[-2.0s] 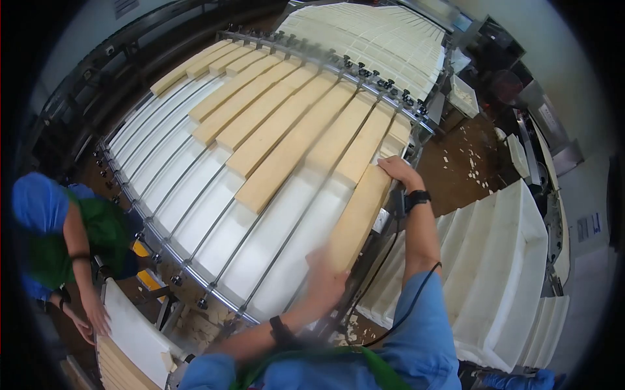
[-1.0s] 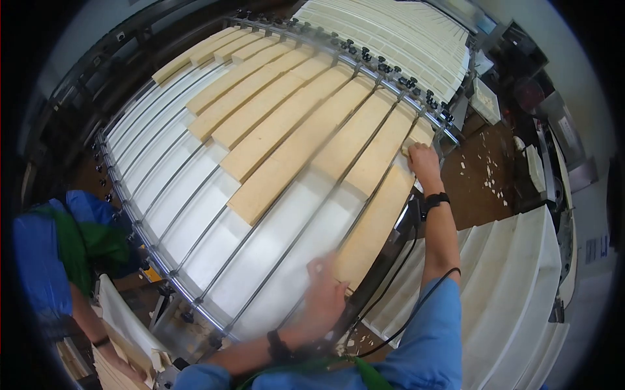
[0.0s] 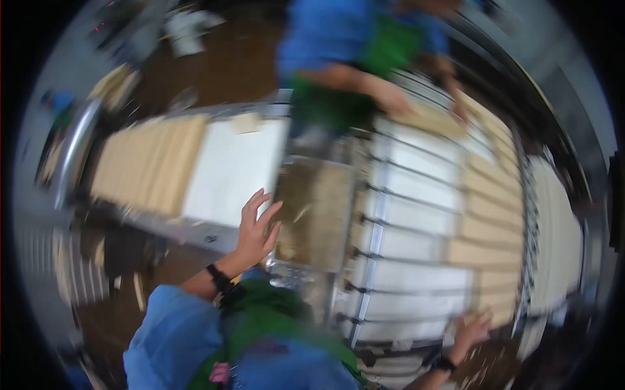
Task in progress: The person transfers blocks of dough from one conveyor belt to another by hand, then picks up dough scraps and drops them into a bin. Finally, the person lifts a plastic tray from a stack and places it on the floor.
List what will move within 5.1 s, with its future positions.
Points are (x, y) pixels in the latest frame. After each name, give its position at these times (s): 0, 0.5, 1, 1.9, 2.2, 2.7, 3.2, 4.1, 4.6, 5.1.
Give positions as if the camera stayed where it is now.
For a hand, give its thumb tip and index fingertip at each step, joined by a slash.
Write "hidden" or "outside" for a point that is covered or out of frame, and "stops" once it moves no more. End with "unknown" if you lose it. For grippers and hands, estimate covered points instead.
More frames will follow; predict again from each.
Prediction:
long dough block: (186, 166) (161, 155) (168, 155) (379, 237) (422, 278) (460, 279) stops
long dough block: hidden hidden hidden hidden hidden hidden (152, 162) (160, 157) (207, 163) (368, 264)
left hand: (276, 225)/(280, 203) (172, 205)/(153, 197) (178, 198)/(160, 189) (313, 236)/(325, 202) (391, 295)/(411, 266) (410, 272)/(426, 253) (191, 192)/(175, 179) (165, 195)/(148, 186) (189, 195)/(182, 172) (306, 262)/(321, 231)
right hand: (461, 319)/(488, 307) (198, 146)/(199, 127) (194, 128)/(202, 120) (435, 241)/(448, 245) (460, 269)/(464, 271) (413, 277)/(438, 263) (285, 201)/(291, 168) (174, 132)/(179, 124) (233, 144)/(244, 142) (425, 274)/(440, 278)

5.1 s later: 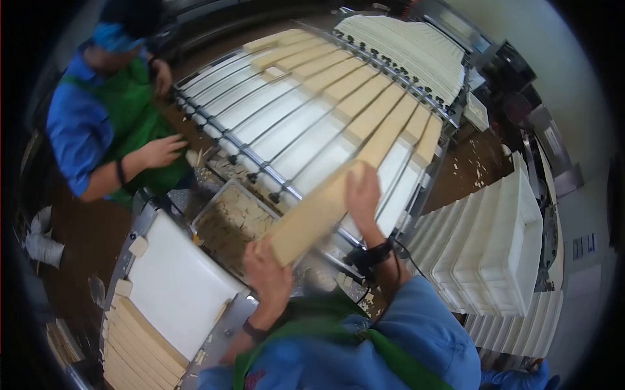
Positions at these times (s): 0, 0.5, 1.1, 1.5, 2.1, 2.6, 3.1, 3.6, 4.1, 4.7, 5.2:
long dough block: (314, 214) (384, 184) (399, 159) stops
long dough block: hidden hidden (153, 332) (153, 332) (143, 336) (163, 309) (227, 255) (398, 215) (420, 172) (422, 164) hidden
long dough block: hidden hidden hidden hidden hidden hidden hidden hidden hidden (145, 347) (134, 354)
thin dough slice: hidden hidden (385, 181) (329, 206) hidden hidden hidden hidden hidden hidden hidden
square dough slice: hidden hidden hidden hidden hidden hidden hidden hidden hidden (248, 239) (206, 324)
left hand: (285, 262)/(266, 235) (386, 209)/(375, 179) (338, 221)/(335, 204) (213, 304)/(195, 301) (179, 352)/(164, 364) (180, 341)/(160, 339) (216, 298)/(191, 286) (391, 254)/(383, 223) (399, 212)/(392, 189) (255, 259)/(242, 246) (177, 366)/(169, 379)
right hand: (351, 173)/(362, 163) (398, 151)/(408, 145) (386, 189)/(383, 178) (335, 208)/(332, 203) (122, 312)/(111, 302) (150, 268)/(153, 256) (246, 225)/(257, 208) (423, 176)/(424, 177) (410, 183)/(417, 169) (391, 209)/(397, 182) (152, 334)/(136, 327)

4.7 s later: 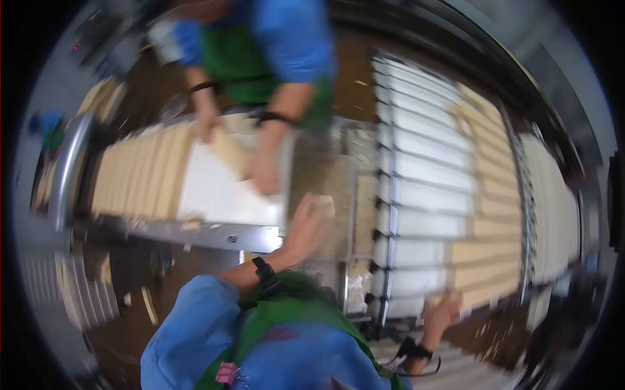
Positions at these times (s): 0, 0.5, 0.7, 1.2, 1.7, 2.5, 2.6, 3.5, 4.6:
long dough block: (174, 173) (155, 166) (154, 163) (164, 163) (220, 165) (435, 169) (455, 172) hidden hidden
long dough block: hidden hidden hidden hidden hidden hidden hidden (146, 157) (180, 164)
square dough slice: (323, 206) (222, 215) (222, 215) (222, 215) (222, 215) (222, 215) (222, 215) (222, 215) hidden
left hand: (322, 223)/(327, 205) (168, 210)/(151, 208) (170, 206)/(153, 201) (176, 203)/(158, 193) (203, 204)/(193, 181) (412, 175)/(419, 146) (428, 181)/(435, 152) (268, 178)/(272, 163) (177, 203)/(163, 187)
right hand: (429, 302)/(453, 290) (188, 173)/(183, 155) (176, 145)/(176, 133) (186, 136)/(196, 128) (247, 155)/(262, 149) (454, 173)/(465, 174) (460, 174)/(476, 173) (292, 147)/(287, 121) (203, 141)/(214, 132)

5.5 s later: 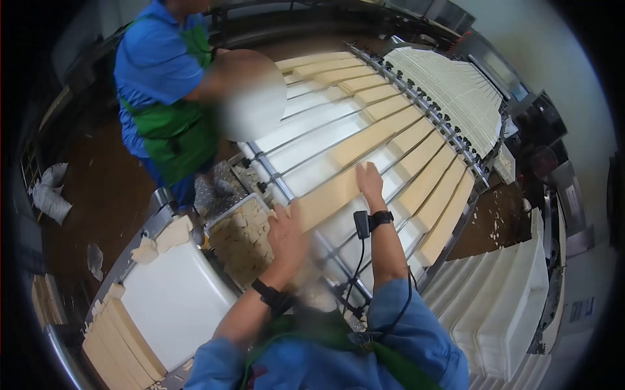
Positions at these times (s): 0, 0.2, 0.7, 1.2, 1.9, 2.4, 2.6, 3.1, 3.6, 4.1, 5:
long dough block: (328, 197) (352, 180) (375, 163) (375, 163) (375, 163) (375, 163) (375, 163) (375, 163) (375, 163) (375, 163) hidden
long dough block: hidden hidden hidden (117, 367) (127, 350) (131, 336) (148, 323) (222, 270) (356, 211) (393, 182) hidden
left hand: (307, 231)/(294, 201) (332, 208)/(321, 179) (326, 197)/(318, 176) (189, 333)/(183, 330) (149, 371)/(140, 377) (153, 361)/(138, 363) (159, 356)/(140, 349) (202, 307)/(181, 291) (344, 239)/(334, 207) (336, 221)/(333, 198) (149, 387)/(148, 389)
right hand: (357, 164)/(365, 164) (364, 162)/(377, 154) (360, 190)/(365, 170) (172, 303)/(148, 292) (110, 320)/(105, 309) (120, 307)/(117, 293) (146, 284)/(151, 271) (250, 233)/(261, 220) (378, 183)/(384, 185) (363, 204)/(370, 186) (127, 370)/(112, 361)

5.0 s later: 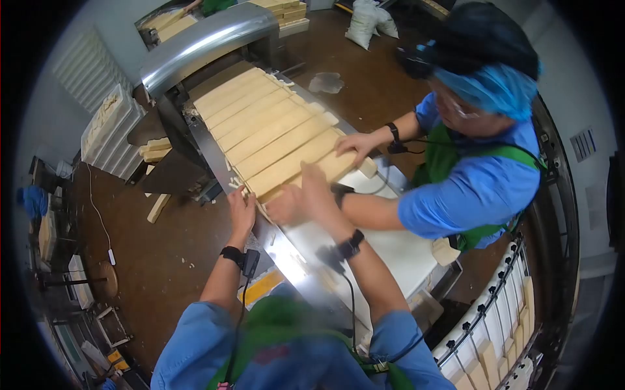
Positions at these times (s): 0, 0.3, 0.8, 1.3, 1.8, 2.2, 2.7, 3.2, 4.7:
long dough block: (293, 163) (293, 164) (298, 161) (361, 225) (436, 359) outside outside outside outside
left hand: (252, 194)/(244, 186) (271, 193)/(258, 174) (278, 194)/(265, 172) (314, 232)/(324, 204) (404, 334)/(430, 324) outside outside (415, 356)/(435, 350) (266, 185)/(254, 168)
right hand: (295, 187)/(302, 162) (319, 143)/(326, 136) (325, 141)/(338, 134) (391, 228)/(401, 229) (451, 375)/(454, 378) outside outside (431, 382)/(452, 379) (319, 134)/(326, 131)

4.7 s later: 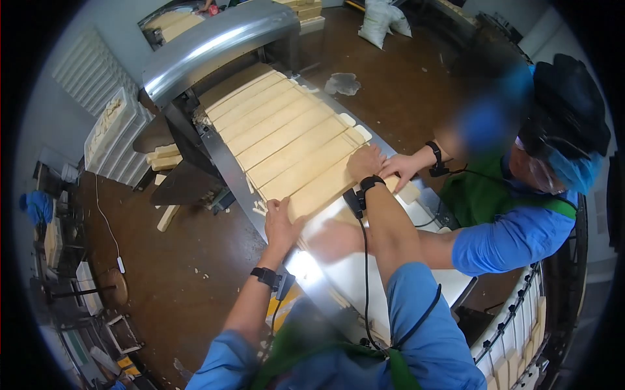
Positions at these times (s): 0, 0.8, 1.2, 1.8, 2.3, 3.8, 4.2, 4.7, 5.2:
long dough block: (323, 189) (333, 190) (381, 248) (434, 371) outside outside outside hidden hidden
pile of dough scraps: (406, 313) (406, 313) (406, 313) (406, 313) (406, 313) (406, 313) (406, 313) (405, 300) (393, 301)
left hand: (302, 219)/(287, 198) (316, 226)/(298, 200) (351, 267)/(362, 234) (426, 374)/(453, 363) outside (413, 376)/(425, 373) (373, 366)/(388, 355) (378, 370)/(392, 357) (376, 366)/(389, 353)
right hand: (357, 157)/(364, 152) (362, 162)/(373, 158) (429, 250)/(437, 255) outside outside outside (391, 322)/(405, 320) (406, 282)/(415, 274) (379, 332)/(385, 329)

